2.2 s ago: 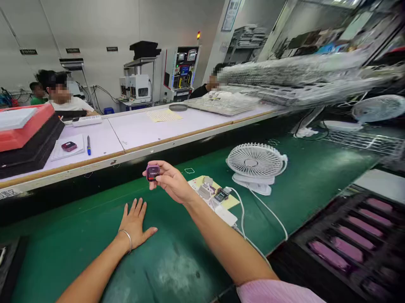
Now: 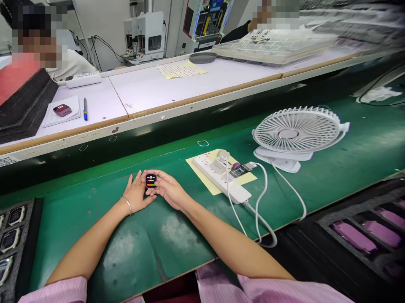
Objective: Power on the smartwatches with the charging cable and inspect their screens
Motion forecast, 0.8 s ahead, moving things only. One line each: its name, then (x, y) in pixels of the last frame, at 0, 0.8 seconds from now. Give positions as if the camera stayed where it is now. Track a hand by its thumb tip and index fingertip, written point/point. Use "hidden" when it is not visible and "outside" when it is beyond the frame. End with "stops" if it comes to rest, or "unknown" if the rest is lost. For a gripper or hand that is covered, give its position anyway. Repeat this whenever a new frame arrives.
purple smartwatch: (151, 180) (134, 198)
left hand: (153, 196)/(151, 176) (141, 206)/(135, 197)
right hand: (153, 183)/(147, 173) (148, 217)/(135, 186)

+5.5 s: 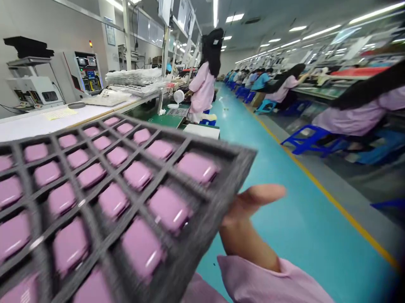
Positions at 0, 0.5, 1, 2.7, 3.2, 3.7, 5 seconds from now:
black foam tray of purple watches: (104, 206) (30, 272) (61, 255) (72, 239) stops
white charging cable: hidden (127, 185) (127, 185) (77, 195) (75, 192) (72, 194) (76, 194)
white charging cable: hidden (126, 178) (126, 178) hidden (120, 198) (115, 189) (118, 192)
purple smartwatch: (112, 121) (112, 121) (112, 121) (112, 121) (112, 121) (57, 176) (63, 178)
right hand: (271, 178)/(171, 172) (113, 204)/(115, 206) (131, 190)/(131, 185) unknown

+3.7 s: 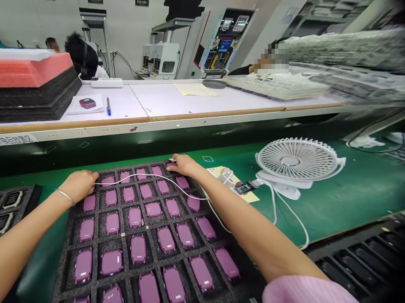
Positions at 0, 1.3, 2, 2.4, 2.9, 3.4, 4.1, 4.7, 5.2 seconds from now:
white charging cable: (155, 175) (159, 178) (157, 177) (159, 177) (162, 178) (155, 176) (158, 175) (151, 162) (149, 163)
white charging cable: (221, 223) (225, 234) (218, 224) (221, 228) (221, 228) (219, 228) (216, 223) (218, 228) (216, 230)
left hand: (90, 185)/(94, 185) (97, 174)/(92, 182) (90, 186)/(96, 178) (93, 178)/(97, 177) (98, 177)/(95, 181) (107, 188)/(105, 191) (110, 181)/(113, 186) (110, 174)/(110, 177) (114, 173)/(111, 181)
right hand: (170, 169)/(172, 163) (184, 170)/(178, 169) (181, 164)/(175, 165) (180, 162)/(175, 165) (179, 163)/(178, 168) (179, 163)/(178, 168) (181, 159)/(178, 162) (166, 170)/(164, 173) (165, 167)/(161, 171)

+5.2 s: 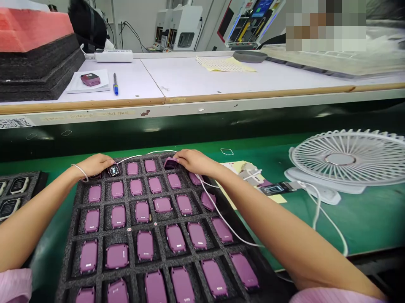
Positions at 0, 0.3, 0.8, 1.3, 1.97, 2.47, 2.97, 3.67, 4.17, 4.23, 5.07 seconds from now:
white charging cable: (158, 152) (159, 149) (170, 144) (174, 147) (176, 147) (160, 145) (166, 160) (168, 153) (169, 151) (173, 150) (183, 144)
white charging cable: (234, 234) (230, 230) (227, 227) (219, 220) (214, 215) (312, 236) (227, 231) (251, 263) (252, 254) (251, 253) (258, 261)
left hand: (120, 163)/(117, 171) (122, 160)/(119, 161) (134, 169)/(135, 165) (136, 160)/(135, 166) (137, 160)/(134, 166) (101, 162)/(99, 162) (98, 198)/(98, 196) (99, 186)/(99, 188) (106, 185)/(102, 186) (113, 189)/(111, 189) (123, 185)/(120, 185)
right hand: (177, 159)/(172, 163) (175, 156)/(170, 161) (175, 157)/(171, 162) (159, 164)/(155, 167) (157, 160)/(153, 163) (158, 160)/(154, 161) (183, 154)/(178, 159) (207, 173)/(202, 178) (203, 171)/(198, 176) (203, 172)/(198, 175) (203, 177)/(199, 178)

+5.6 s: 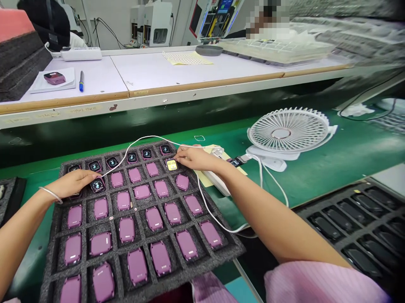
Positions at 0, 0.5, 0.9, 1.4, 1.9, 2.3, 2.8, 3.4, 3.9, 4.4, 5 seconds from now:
white charging cable: (153, 136) (153, 134) (148, 137) (154, 135) (160, 132) (153, 136) (151, 136) (152, 135) (154, 135) (158, 135) (151, 139)
white charging cable: (223, 226) (223, 227) (220, 223) (221, 227) (220, 218) (214, 218) (205, 211) (206, 213) (209, 224) (213, 228) (237, 248)
left hand: (102, 176)/(104, 179) (102, 177)/(104, 179) (103, 177)/(103, 182) (119, 182)/(121, 183) (117, 172)/(116, 171) (118, 172)/(117, 180) (115, 182)/(121, 176) (116, 173)/(121, 176) (118, 169)/(117, 173) (139, 178)/(140, 177) (134, 166)/(135, 168)
right hand: (177, 158)/(174, 164) (178, 158)/(177, 162) (177, 159)/(175, 163) (177, 159)/(175, 163) (175, 152)/(173, 156) (160, 167)/(158, 172) (158, 163)/(154, 164) (159, 163)/(155, 165) (163, 172)/(157, 175) (175, 168)/(174, 172) (190, 187)/(181, 183)

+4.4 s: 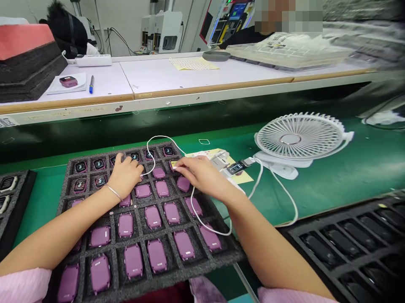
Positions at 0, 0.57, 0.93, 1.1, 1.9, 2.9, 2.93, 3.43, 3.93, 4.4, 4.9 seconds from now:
white charging cable: (161, 136) (154, 140) (155, 140) (155, 139) (156, 139) (138, 134) (134, 136) (143, 142) (148, 150) (142, 160) (142, 158)
white charging cable: (212, 230) (236, 253) (243, 251) (242, 250) (240, 246) (229, 243) (228, 244) (220, 235) (222, 240) stops
left hand: (141, 177)/(142, 176) (137, 165)/(137, 167) (137, 164)/(138, 168) (137, 164)/(139, 168) (138, 165)/(139, 171) (116, 140)/(115, 141) (110, 138)/(110, 140) (133, 159)/(128, 162) (119, 138)/(117, 140) (81, 215)/(82, 215) unknown
right hand: (177, 169)/(175, 172) (191, 189)/(183, 184) (198, 177)/(192, 181) (196, 176)/(189, 180) (193, 173)/(190, 179) (174, 181)/(169, 184) (174, 181)/(170, 185) (170, 182)/(165, 184) (169, 182)/(165, 182) (169, 183)/(166, 184) (170, 182)/(169, 186)

